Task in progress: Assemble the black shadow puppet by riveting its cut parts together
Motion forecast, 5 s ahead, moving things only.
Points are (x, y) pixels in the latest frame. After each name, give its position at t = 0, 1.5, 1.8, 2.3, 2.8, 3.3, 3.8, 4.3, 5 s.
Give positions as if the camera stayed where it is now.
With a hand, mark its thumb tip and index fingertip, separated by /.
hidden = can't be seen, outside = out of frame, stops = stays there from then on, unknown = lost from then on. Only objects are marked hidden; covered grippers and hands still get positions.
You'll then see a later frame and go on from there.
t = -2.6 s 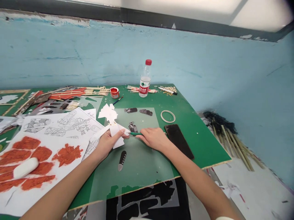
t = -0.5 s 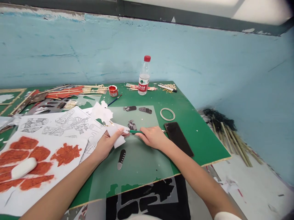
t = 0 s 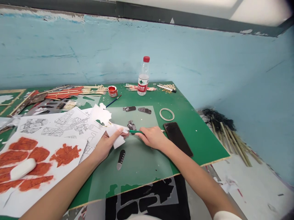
white jointed shadow puppet: (109, 125) (111, 125) (110, 126) (110, 126) (99, 122) (113, 126) (125, 122) (125, 125) (131, 147)
green craft knife: (135, 131) (136, 133) (136, 133) (136, 133) (143, 123) (143, 128) (146, 124) (139, 133) (144, 128)
left hand: (123, 128)/(126, 132) (124, 130)/(127, 135) (124, 131)/(127, 134) (124, 130)/(127, 135) (117, 125)/(120, 129) (127, 132)/(129, 136) (124, 128)/(126, 124) (122, 127)/(117, 125) (127, 139)/(133, 131)
right hand: (136, 134)/(142, 134) (137, 135)/(144, 134) (137, 135)/(144, 135) (137, 135)/(144, 135) (143, 125)/(147, 131) (136, 133)/(136, 134) (138, 129)/(139, 132) (134, 138)/(136, 139) (136, 135)/(137, 137)

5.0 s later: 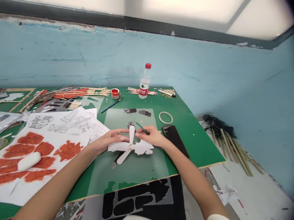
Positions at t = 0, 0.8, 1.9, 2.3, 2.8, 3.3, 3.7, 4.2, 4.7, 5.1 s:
white jointed shadow puppet: (130, 147) (128, 151) (127, 154) (126, 156) (126, 157) (131, 151) (131, 151) (131, 150) (130, 147) (130, 152)
green craft knife: (143, 129) (138, 134) (137, 136) (137, 137) (137, 137) (136, 136) (135, 135) (135, 135) (140, 127) (140, 128)
left hand: (127, 138)/(132, 131) (129, 138)/(131, 136) (128, 138)/(129, 137) (129, 141)/(129, 139) (129, 141)/(129, 139) (129, 138)/(128, 136) (130, 137)/(129, 135) (129, 137)/(129, 136) (129, 134)/(128, 133) (130, 138)/(128, 130)
right hand: (135, 135)/(136, 138) (137, 135)/(142, 139) (138, 138)/(143, 137) (138, 139)/(143, 138) (138, 139)/(143, 138) (137, 137)/(142, 136) (136, 137)/(141, 136) (136, 137)/(141, 136) (140, 129)/(138, 132) (134, 133)/(136, 136)

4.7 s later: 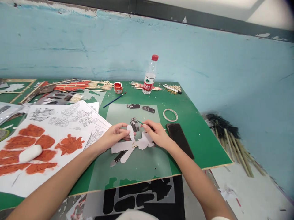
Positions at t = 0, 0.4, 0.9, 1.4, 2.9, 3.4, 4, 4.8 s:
white jointed shadow puppet: (133, 144) (133, 149) (133, 141) (126, 141) (117, 141) stops
green craft knife: (143, 124) (143, 125) (146, 120) hidden (140, 132) stops
left hand: (132, 131)/(130, 129) (132, 135)/(131, 127) (136, 131)/(137, 127) (132, 128)/(132, 132) (128, 131)/(129, 135) stops
right hand: (143, 126)/(141, 128) (137, 130)/(139, 133) (141, 125)/(142, 127) unknown

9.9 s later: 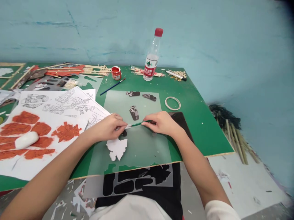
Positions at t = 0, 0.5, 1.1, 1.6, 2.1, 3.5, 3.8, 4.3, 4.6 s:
white jointed shadow puppet: (117, 139) (117, 138) (118, 135) (120, 131) (121, 129) (121, 130) (120, 129) (116, 124) (115, 120)
green craft knife: (138, 124) (138, 123) (141, 121) (142, 117) (142, 115) (146, 110) (143, 114) (144, 117) (146, 110)
wide black patterned puppet piece: (134, 113) (134, 113) (134, 113) (134, 113) (134, 113) (134, 113) (134, 113) (134, 113) (137, 104)
left hand: (127, 128)/(127, 133) (126, 127)/(126, 133) (127, 122)/(130, 127) (127, 118)/(131, 122) (128, 116)/(129, 122) (130, 119)/(130, 123) (128, 119)/(128, 122) (124, 114)/(124, 116) (123, 110)/(122, 112)
right hand: (143, 123)/(145, 124) (144, 122)/(145, 123) (146, 121)/(147, 122) (145, 119)/(147, 121) (145, 117)/(146, 120) (149, 108)/(153, 118) (147, 113)/(151, 117) (147, 116)/(150, 117) (151, 109)/(152, 112)

